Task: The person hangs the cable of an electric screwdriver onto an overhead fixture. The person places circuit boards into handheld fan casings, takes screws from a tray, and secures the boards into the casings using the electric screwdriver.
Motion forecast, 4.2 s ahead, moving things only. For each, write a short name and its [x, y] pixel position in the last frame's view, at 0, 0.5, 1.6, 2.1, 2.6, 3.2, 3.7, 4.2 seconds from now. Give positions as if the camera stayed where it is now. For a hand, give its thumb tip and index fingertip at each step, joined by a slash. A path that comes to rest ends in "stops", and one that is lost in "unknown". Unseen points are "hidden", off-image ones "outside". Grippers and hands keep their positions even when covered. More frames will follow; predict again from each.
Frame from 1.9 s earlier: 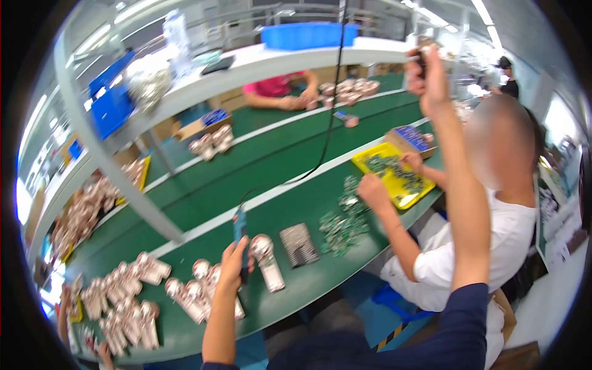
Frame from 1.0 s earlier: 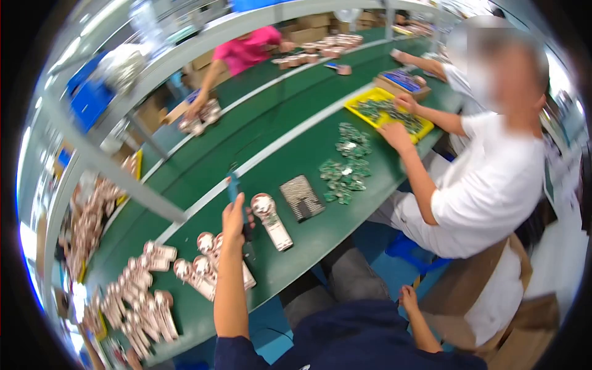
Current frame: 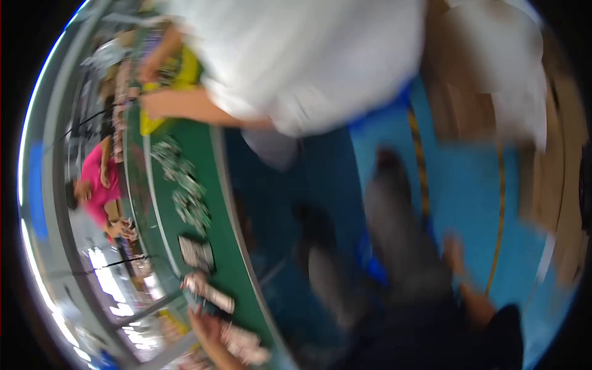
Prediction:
left hand: [186, 305]/[200, 300] [321, 319]/[309, 310] [347, 270]/[324, 256] [223, 135]/[208, 130] unknown
right hand: [444, 237]/[446, 232] [416, 215]/[419, 208] [418, 236]/[420, 230] [416, 230]/[419, 228] [378, 213]/[378, 205] unknown

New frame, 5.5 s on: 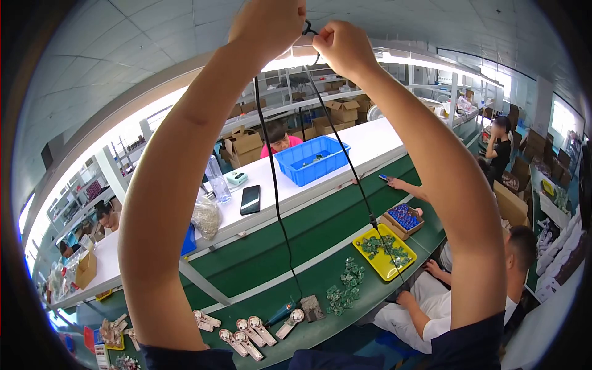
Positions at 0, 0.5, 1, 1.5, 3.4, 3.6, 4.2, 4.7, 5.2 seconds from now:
black power cable: [265, 129] [264, 133] [274, 138] [287, 131] hidden hidden [321, 262] stops
left hand: [296, 14]/[296, 19] [304, 30]/[296, 30] [304, 32]/[301, 38] [310, 29]/[310, 22] unknown

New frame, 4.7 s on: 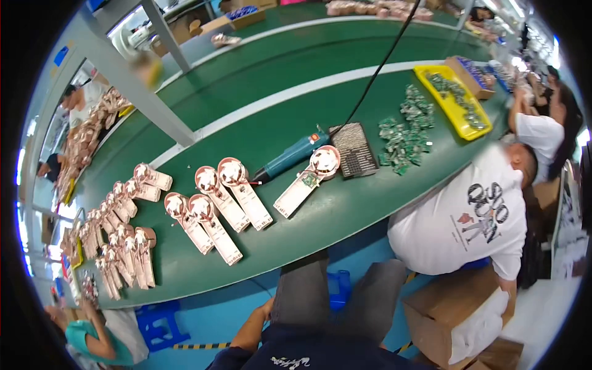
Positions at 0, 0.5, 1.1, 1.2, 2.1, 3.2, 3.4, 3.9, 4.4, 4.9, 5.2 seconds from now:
teal electric screwdriver: [291, 156] [291, 156] [291, 156] [291, 156] [297, 145] [345, 123] [404, 168] [435, 198] [392, 180] [424, 77] [410, 105]
black power cable: [388, 54] [388, 54] [388, 54] [388, 54] [388, 54] [457, 39] [498, 88] [510, 128] [472, 101] [545, 110] hidden
left hand: [279, 290]/[288, 302] [289, 266]/[296, 277] [273, 294]/[272, 294] [273, 312]/[276, 309] [294, 160]/[286, 137] [291, 169]/[274, 119] [268, 202]/[263, 174] [322, 195]/[312, 166] [310, 198]/[298, 172] [317, 199]/[291, 174] [314, 199]/[305, 175]
right hand: [378, 314]/[371, 315] [367, 295]/[360, 298] [369, 248]/[366, 252] [374, 250]/[371, 254] [377, 257]/[374, 258] [362, 128]/[327, 96] [444, 178]/[382, 146] [464, 202]/[417, 189] [419, 173]/[377, 182] [459, 85]/[413, 43] [432, 116]/[399, 83]

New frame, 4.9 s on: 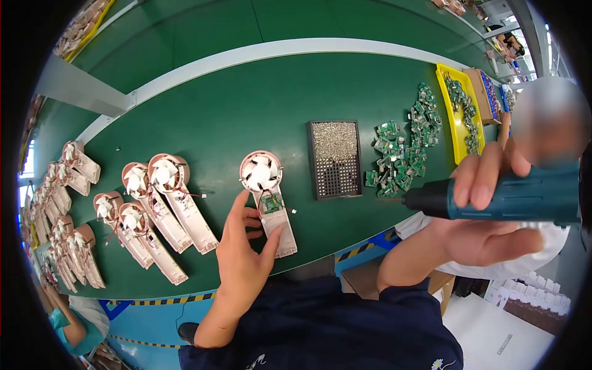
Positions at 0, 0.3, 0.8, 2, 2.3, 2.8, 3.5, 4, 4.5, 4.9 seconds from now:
teal electric screwdriver: [504, 199] [469, 201] [458, 206] [456, 214] [441, 238] [429, 228] [454, 227] [431, 224] [406, 187] [392, 177]
black power cable: [549, 216] [568, 248] [555, 249] [552, 269] [530, 276] [528, 251] [546, 306] [517, 208] [513, 175] [466, 157]
pink handheld fan casing: [269, 201] [270, 203] [274, 195] [290, 188] [291, 186] [291, 184] [287, 185] [268, 148] [251, 83] [257, 78]
left hand: [278, 230]/[247, 194] [274, 226]/[267, 198] [275, 211]/[270, 191] [288, 203]/[285, 183] [291, 201]/[287, 181] [291, 201]/[286, 179] [282, 198]/[282, 178] [264, 149]/[265, 135] [247, 78]/[250, 69] [253, 74]/[255, 65]
right hand: [527, 266]/[528, 141] [471, 228]/[458, 149] [451, 202]/[416, 138] [439, 217]/[415, 147] [413, 227]/[396, 175] [400, 215]/[365, 163] [459, 266]/[436, 196] [453, 248]/[420, 215] [397, 205]/[410, 194] [384, 200]/[403, 189]

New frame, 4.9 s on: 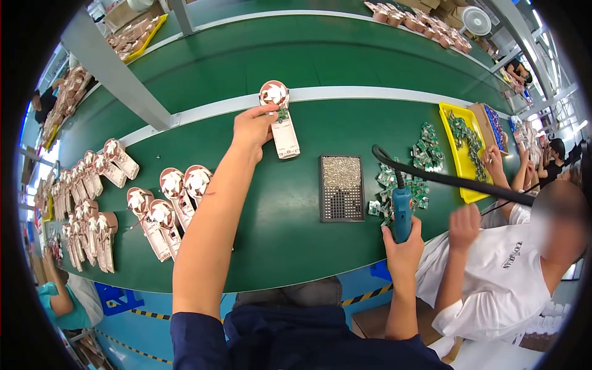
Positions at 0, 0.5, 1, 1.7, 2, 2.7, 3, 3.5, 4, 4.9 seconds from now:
teal electric screwdriver: [401, 215] [411, 228] [313, 235] [321, 235] [341, 230] [355, 234] [329, 225] [323, 220] [331, 223] [330, 252]
black power cable: [462, 183] [503, 86] [409, 85] [434, 134] [460, 144] [449, 117] [397, 84] [345, 95] [364, 113] [403, 171]
pink handheld fan casing: [199, 188] [199, 188] [199, 188] [199, 188] [204, 208] [273, 243] [272, 242] [271, 237] [276, 241] [279, 240]
small green circuit board: hidden [380, 242] [274, 257] [289, 255] [311, 245] [315, 257] [288, 253] [277, 248] [281, 247] [284, 253]
left hand: [277, 114]/[279, 107] [284, 130]/[276, 109] [268, 264]/[267, 248] [271, 257]/[273, 248] [212, 215]/[207, 193] [268, 244]/[265, 239] [262, 240]/[257, 236] [264, 241]/[259, 237] [268, 243]/[263, 241] [271, 242]/[266, 239]
right hand: [386, 227]/[404, 217] [382, 241]/[392, 227] [287, 259]/[295, 243] [291, 259]/[302, 240] [313, 251]/[316, 232] [319, 262]/[332, 237] [295, 257]/[309, 229] [287, 248]/[302, 228] [290, 245]/[307, 231] [293, 266]/[305, 243]

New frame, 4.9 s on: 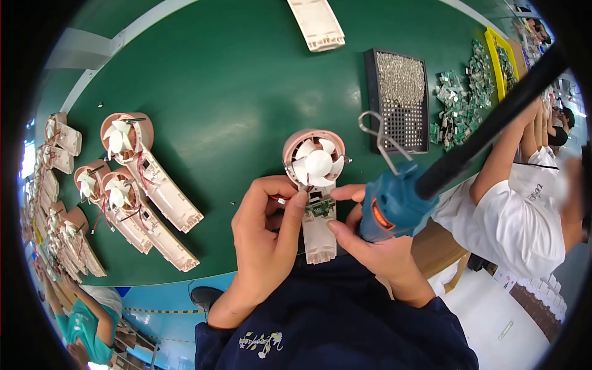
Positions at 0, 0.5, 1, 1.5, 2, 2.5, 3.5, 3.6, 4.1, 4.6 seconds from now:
teal electric screwdriver: [393, 205] [383, 174] [385, 169] [381, 156] [364, 149] [358, 150] [523, 161] [513, 164] [468, 206] [322, 160]
black power cable: [509, 111] outside outside [417, 10] [368, 25] [354, 23] hidden hidden hidden hidden
pink handheld fan casing: [317, 194] [317, 197] [315, 199] [317, 195] [315, 193] [314, 190] [341, 145] [341, 145] [286, 249] [227, 288]
small green circuit board: [321, 208] [318, 207] [319, 203] [320, 201] [317, 199] [317, 197] [345, 155] [347, 155] [293, 262] [233, 295]
left hand: [301, 197]/[293, 193] [299, 194]/[292, 191] [302, 198]/[300, 189] [306, 196]/[296, 188] [303, 198]/[293, 189] [303, 200]/[291, 195] [340, 171]/[342, 141] [340, 171]/[340, 143] [291, 272]/[285, 255] [243, 304]/[224, 294]
right hand: [336, 226]/[353, 192] [335, 205]/[348, 177] [330, 203]/[350, 173] [332, 197]/[349, 173] [327, 197]/[340, 172] [322, 197]/[337, 175] [542, 208]/[537, 107] [534, 219]/[526, 113] [513, 253]/[472, 148] [392, 213]/[263, 114]

